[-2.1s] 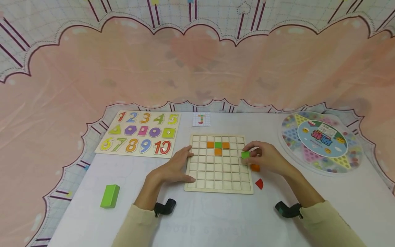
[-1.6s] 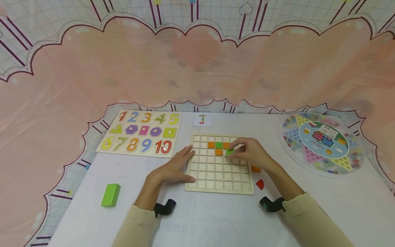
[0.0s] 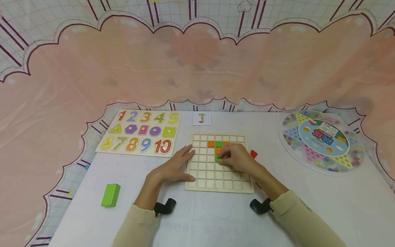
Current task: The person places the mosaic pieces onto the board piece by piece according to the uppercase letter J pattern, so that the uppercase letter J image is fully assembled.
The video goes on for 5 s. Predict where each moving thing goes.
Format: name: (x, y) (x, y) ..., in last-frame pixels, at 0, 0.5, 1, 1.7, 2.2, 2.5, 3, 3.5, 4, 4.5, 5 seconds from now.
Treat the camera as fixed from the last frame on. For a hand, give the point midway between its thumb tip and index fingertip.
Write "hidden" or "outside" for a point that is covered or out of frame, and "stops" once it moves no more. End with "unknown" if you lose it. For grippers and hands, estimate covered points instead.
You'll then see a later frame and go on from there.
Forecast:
orange square mosaic tile: (256, 167) (256, 167) (256, 167) (256, 167) (256, 167) (257, 167) (257, 168) (256, 164) (245, 160) (232, 160) (221, 166)
right hand: (214, 161) (214, 162) (223, 155) (253, 157) (253, 167) (252, 169) (252, 170) (252, 165) (240, 162) (226, 162) (215, 167)

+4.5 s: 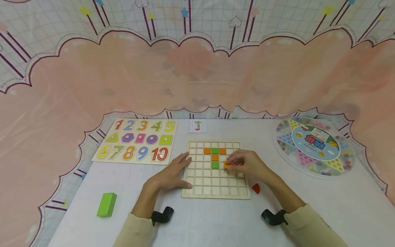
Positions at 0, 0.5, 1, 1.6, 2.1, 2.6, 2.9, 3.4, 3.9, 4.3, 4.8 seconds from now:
orange square mosaic tile: (228, 165) (217, 171) stops
right hand: (222, 167) (211, 173) (209, 175) (209, 175) (209, 176) (212, 175) (219, 171) (234, 165) (243, 160) stops

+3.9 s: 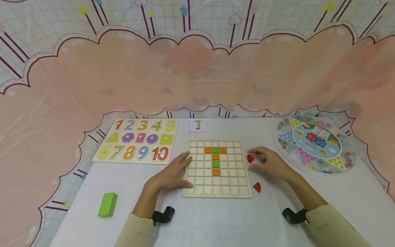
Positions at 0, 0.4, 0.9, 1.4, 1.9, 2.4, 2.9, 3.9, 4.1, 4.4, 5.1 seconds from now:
red quarter-circle mosaic tile: (250, 158) (250, 158) (250, 158) (250, 158) (253, 155) (245, 158) (232, 164) (221, 171) (219, 174) (217, 178) (215, 180)
right hand: (244, 159) (243, 159) (243, 159) (242, 159) (245, 157) (238, 160) (226, 166) (214, 174) (213, 177) (212, 180) (211, 182)

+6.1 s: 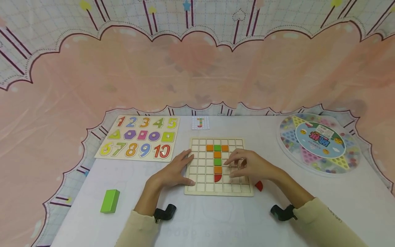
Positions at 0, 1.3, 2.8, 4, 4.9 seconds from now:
red quarter-circle mosaic tile: (259, 186) (259, 186) (253, 171) (226, 167) (211, 177)
right hand: (222, 171) (251, 184) (247, 173) (219, 171) (205, 179)

